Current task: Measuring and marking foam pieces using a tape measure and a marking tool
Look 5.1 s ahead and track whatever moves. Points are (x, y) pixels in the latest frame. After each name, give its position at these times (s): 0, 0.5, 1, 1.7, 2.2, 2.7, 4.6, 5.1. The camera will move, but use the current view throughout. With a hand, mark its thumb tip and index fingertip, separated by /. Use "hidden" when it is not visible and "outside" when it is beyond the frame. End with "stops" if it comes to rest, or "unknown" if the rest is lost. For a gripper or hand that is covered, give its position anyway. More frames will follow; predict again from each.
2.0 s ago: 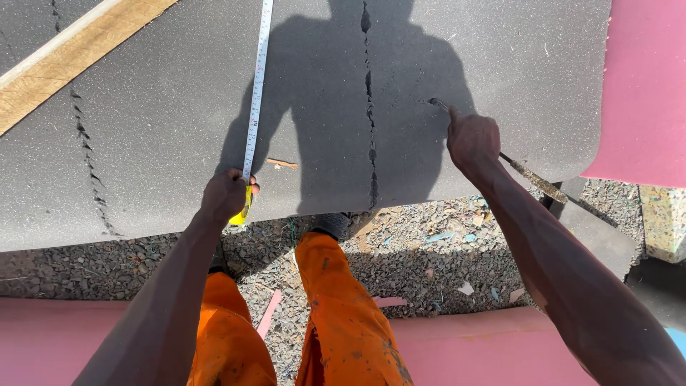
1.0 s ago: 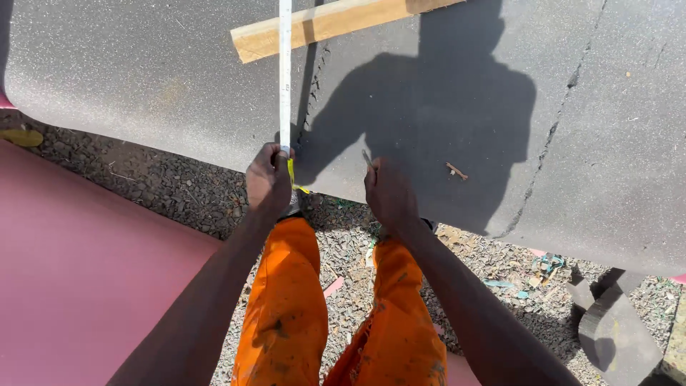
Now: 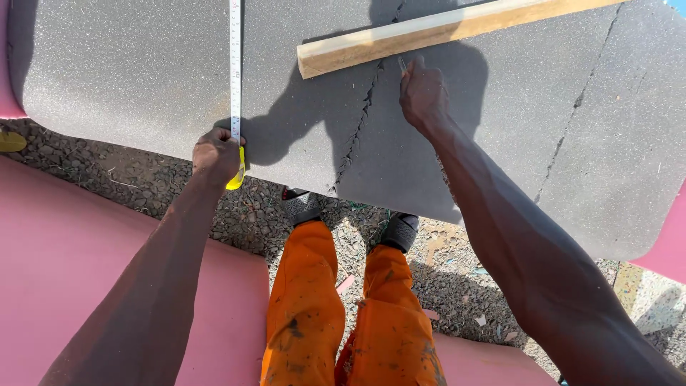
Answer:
yellow tape measure: (236, 172) (238, 171) (238, 171) (241, 170) (240, 171) (235, 167) hidden outside
hacksaw blade knife with wrapped handle: (422, 127) (409, 187) (444, 143) (468, 120) (450, 168) (412, 198) outside outside
right hand: (404, 71)/(411, 76) (386, 121)/(391, 125) (429, 72)/(432, 83) (464, 70)/(454, 103) (429, 109)/(434, 114) (393, 145)/(393, 154) outside outside

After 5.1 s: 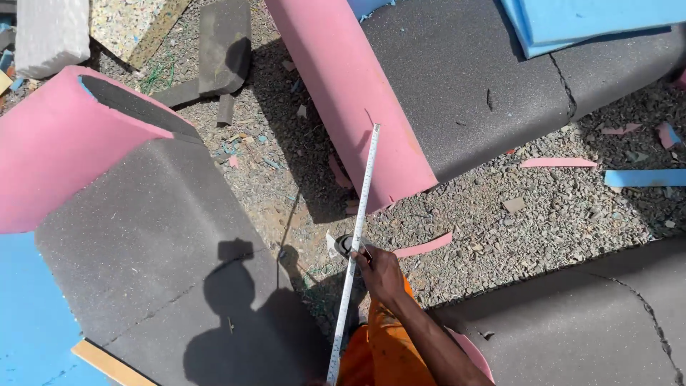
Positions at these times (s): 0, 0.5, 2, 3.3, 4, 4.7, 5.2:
yellow tape measure: (341, 327) outside (358, 342) outside outside stops
hacksaw blade knife with wrapped handle: (370, 261) (327, 347) (307, 343) outside outside stops
thin metal marking nail: (370, 118) (370, 118) (386, 113) outside outside outside outside
right hand: (352, 255)/(364, 266) (296, 361)/(321, 353) (378, 110)/(386, 107) outside outside outside outside/(250, 385)

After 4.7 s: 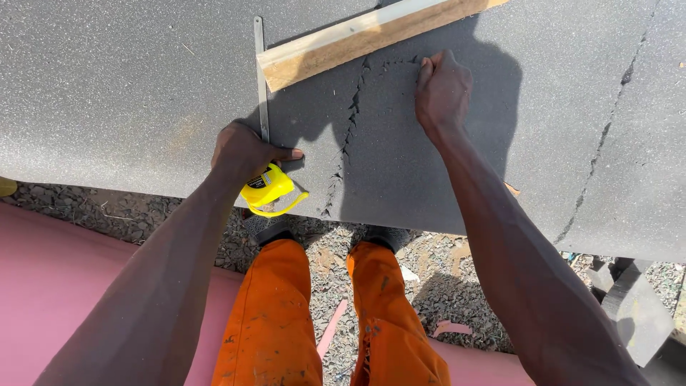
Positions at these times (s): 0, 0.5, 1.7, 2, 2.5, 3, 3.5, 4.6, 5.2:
yellow tape measure: (267, 187) (265, 187) (261, 190) (261, 190) (259, 188) (261, 189) (280, 254) (421, 223) (410, 226)
hacksaw blade knife with wrapped handle: (263, 102) (262, 101) (259, 108) (259, 108) (258, 105) (261, 102) (272, 165) (443, 153) (432, 153)
thin metal marking nail: (424, 62) (388, 91) (453, 70) (442, 68) (433, 118) (399, 168) hidden (621, 126) (606, 157)
left hand: (299, 155)/(261, 149) (297, 159)/(268, 163) (296, 160)/(260, 161) (297, 161)/(257, 157) (292, 159)/(260, 162) (297, 159)/(266, 165) (318, 202)/(290, 226) (450, 194)/(435, 201) (434, 198)/(426, 201)
right hand: (422, 58)/(424, 71) (388, 93)/(391, 105) (455, 66)/(456, 78) (441, 62)/(441, 77) (432, 121)/(433, 129) (405, 169)/(399, 175) (424, 265)/(418, 267) (623, 124)/(615, 138) (611, 155)/(603, 166)

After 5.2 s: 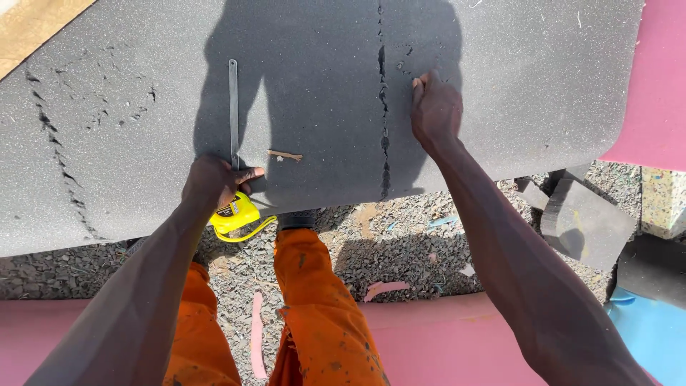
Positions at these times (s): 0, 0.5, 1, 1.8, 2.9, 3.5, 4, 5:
yellow tape measure: (234, 213) (229, 214) (228, 214) (229, 213) (253, 223) (287, 306) (211, 319) (269, 140)
hacksaw blade knife with wrapped handle: (234, 131) (230, 130) (231, 128) (233, 129) (224, 152) (212, 255) (86, 282) (71, 281)
thin metal marking nail: (416, 79) (446, 60) (441, 53) (434, 41) hidden hidden hidden hidden
left hand: (253, 177)/(250, 182) (225, 179)/(227, 190) (260, 173)/(244, 185) (256, 176)/(251, 182) (262, 176)/(249, 193) (250, 267)/(247, 262) (126, 298)/(155, 292) (102, 301)/(110, 312)
right hand: (418, 76)/(419, 90) (449, 58)/(445, 75) (446, 49)/(441, 70) (440, 35)/(437, 55) (327, 258)/(310, 252) (270, 283)/(268, 280) (178, 312)/(186, 304) (175, 319)/(159, 299)

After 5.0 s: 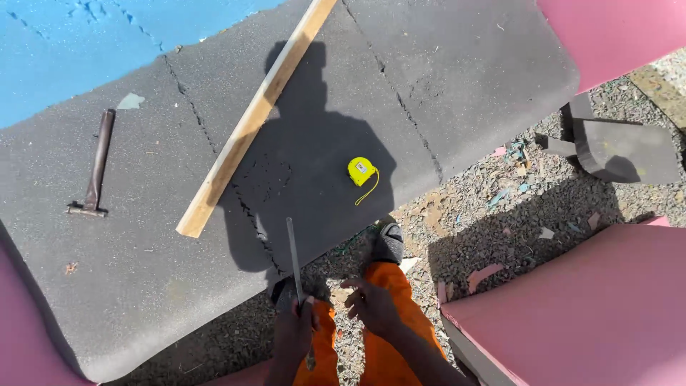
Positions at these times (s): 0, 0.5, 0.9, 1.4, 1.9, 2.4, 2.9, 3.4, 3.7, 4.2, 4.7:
yellow tape measure: (361, 170) (361, 170) (361, 167) (410, 218) (459, 260) (515, 288) (597, 330) outside outside outside outside
hacksaw blade knife with wrapped handle: (297, 281) (283, 209) (277, 204) stops
thin metal marking nail: hidden (396, 267) (418, 143) (418, 143) (418, 143) (418, 143) hidden hidden hidden hidden hidden
left hand: (311, 298)/(317, 308) (292, 230)/(270, 210) (366, 181)/(360, 150) (421, 201)/(412, 215) (444, 238)/(429, 269) (512, 273)/(496, 271) (665, 226)/(645, 218) outside outside outside outside
right hand: (358, 298)/(342, 288) (400, 268)/(390, 257) (424, 171)/(429, 145) (476, 246)/(466, 231) (504, 252)/(500, 252) (562, 282)/(537, 279) (586, 321)/(575, 322) (648, 315)/(628, 306) (663, 288)/(639, 284) (679, 299)/(654, 297) outside/(664, 312)

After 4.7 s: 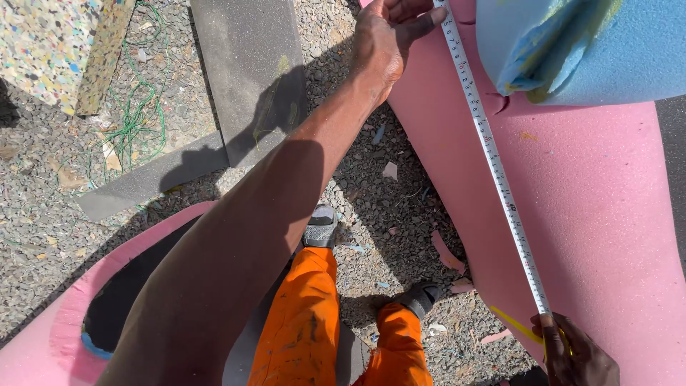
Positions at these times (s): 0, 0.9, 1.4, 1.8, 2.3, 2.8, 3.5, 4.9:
yellow tape measure: (554, 341) (581, 341) (498, 357) outside outside outside outside outside
left hand: (434, 13)/outside (415, 9)/outside (344, 198)/(337, 176) (427, 317)/(420, 301) outside outside stops
right hand: (546, 313)/(536, 319) (558, 310)/(545, 320) (476, 351)/(474, 350) (474, 385)/(466, 384) outside outside outside outside

